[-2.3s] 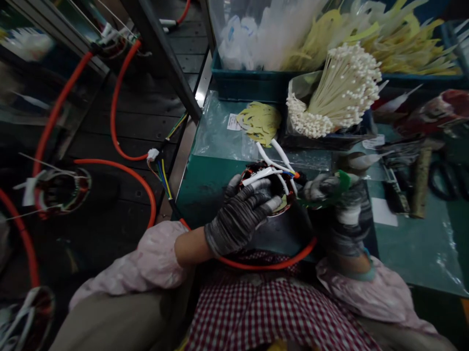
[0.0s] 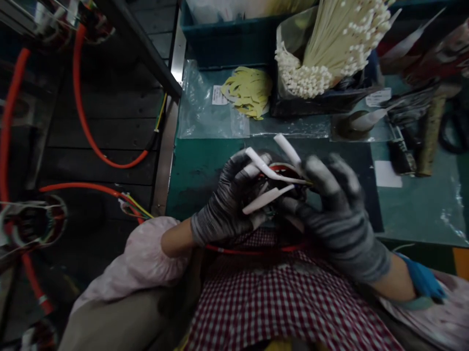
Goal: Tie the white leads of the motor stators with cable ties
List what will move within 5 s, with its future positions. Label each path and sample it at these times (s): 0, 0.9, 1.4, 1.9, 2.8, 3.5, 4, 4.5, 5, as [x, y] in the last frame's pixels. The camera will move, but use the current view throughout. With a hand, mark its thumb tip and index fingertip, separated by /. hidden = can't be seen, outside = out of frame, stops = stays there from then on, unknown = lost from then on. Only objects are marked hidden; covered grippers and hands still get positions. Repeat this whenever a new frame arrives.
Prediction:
motor stator with white leads and orange cable: [275, 187] [279, 195] [301, 185] [293, 180] [251, 159] [252, 160] [256, 159] [250, 160] [251, 160]
white cable tie: hidden hidden hidden hidden hidden [318, 205] [272, 203] [267, 166] [267, 179]
right hand: [289, 200]/[282, 184] [289, 199]/[309, 162] [311, 190]/[319, 155] unknown

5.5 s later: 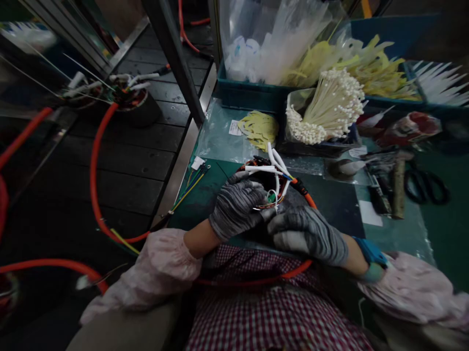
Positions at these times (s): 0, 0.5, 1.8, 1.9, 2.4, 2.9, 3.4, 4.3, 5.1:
motor stator with white leads and orange cable: [264, 183] [261, 181] [262, 185] [261, 185] [253, 181] stops
white cable tie: [275, 200] [271, 195] hidden hidden hidden hidden hidden hidden [268, 172]
white cable tie: hidden hidden hidden hidden [283, 211] [276, 219] [263, 213] [262, 198] [261, 209]
left hand: [273, 204]/[264, 202] [272, 206]/[265, 202] [246, 205]/[247, 199] [246, 206]/[247, 200] [255, 207]/[253, 201] [262, 209]/[254, 201] [259, 208]/[256, 200] [260, 210]/[256, 200] [225, 202]/[224, 181]
right hand: [267, 232]/[262, 237] [283, 221]/[271, 224] [290, 140]/[293, 129] [288, 139]/[293, 133] [335, 194]/[323, 188] [313, 241]/[284, 232] [259, 194]/[254, 185] [260, 214]/[258, 207] unknown

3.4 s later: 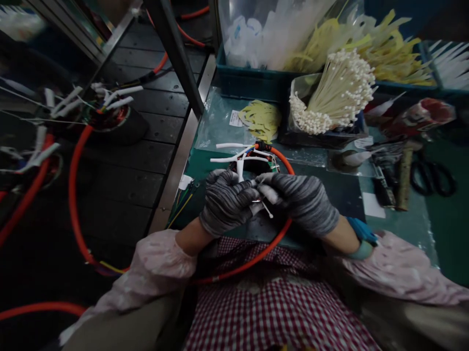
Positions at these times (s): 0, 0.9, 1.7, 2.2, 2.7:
motor stator with white leads and orange cable: [255, 177] [256, 175] [253, 174] [252, 174] [267, 208]
white cable tie: hidden hidden [270, 165] [270, 165] [292, 224]
white cable tie: [265, 207] [264, 192] [263, 203] [263, 203] [271, 252]
small translucent glue bottle: [355, 159] [355, 159] [355, 159] [325, 194] [291, 237]
left hand: [261, 202]/[258, 194] [262, 203]/[258, 194] [227, 196]/[225, 175] [254, 167]/[252, 148] [261, 210]/[274, 186]
right hand: [261, 187]/[256, 179] [262, 208]/[260, 200] unknown

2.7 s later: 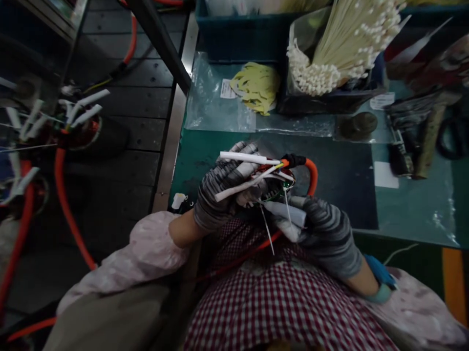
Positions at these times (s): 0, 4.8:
motor stator with white leads and orange cable: [262, 185] [126, 328]
small translucent glue bottle: [287, 213] [371, 118]
left hand: [254, 187]/[266, 161] [118, 325]/[107, 308]
right hand: [277, 217]/[277, 201] [60, 245]/[68, 259]

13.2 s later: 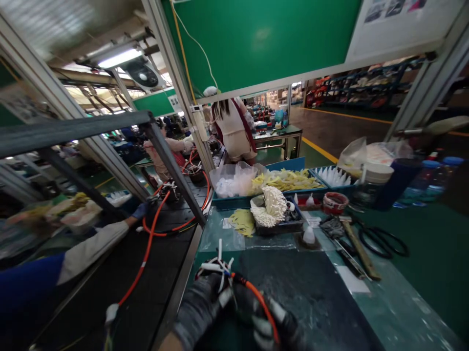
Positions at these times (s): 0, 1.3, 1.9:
motor stator with white leads and orange cable: [216, 283] [224, 299] [223, 297]
left hand: [223, 287]/[228, 280] [212, 301]/[222, 307] [246, 299]/[247, 264]
right hand: [268, 299]/[247, 330] [232, 296]/[230, 294] [253, 302]/[254, 289]

